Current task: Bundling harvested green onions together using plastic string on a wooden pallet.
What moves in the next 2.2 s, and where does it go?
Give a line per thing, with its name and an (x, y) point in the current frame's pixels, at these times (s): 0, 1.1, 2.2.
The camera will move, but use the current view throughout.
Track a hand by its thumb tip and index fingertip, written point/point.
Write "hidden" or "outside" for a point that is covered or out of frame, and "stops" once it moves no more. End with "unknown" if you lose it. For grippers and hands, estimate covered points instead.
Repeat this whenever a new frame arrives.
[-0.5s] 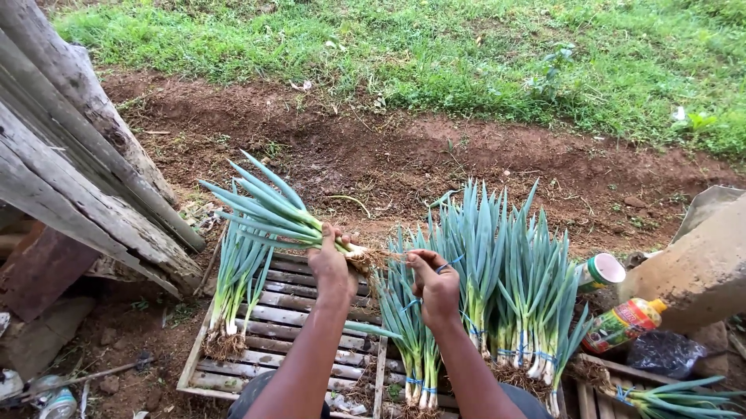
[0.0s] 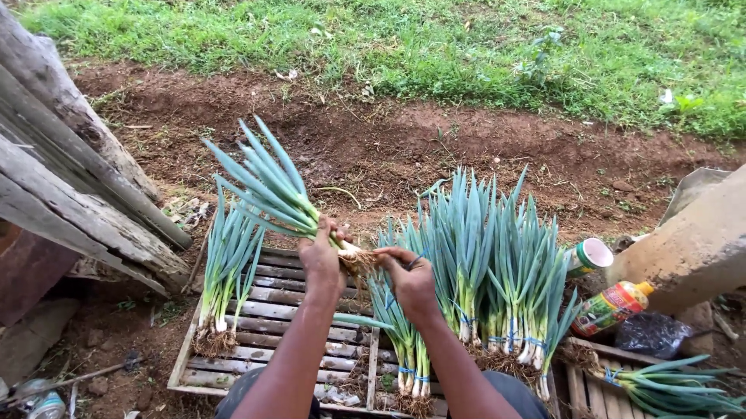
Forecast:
bunch of green onions: (296, 209) (317, 191) (331, 200)
blue plastic string: (414, 261) (418, 264) (393, 255)
left hand: (320, 220)/(327, 217) (358, 224)/(360, 220) (369, 228)/(381, 228)

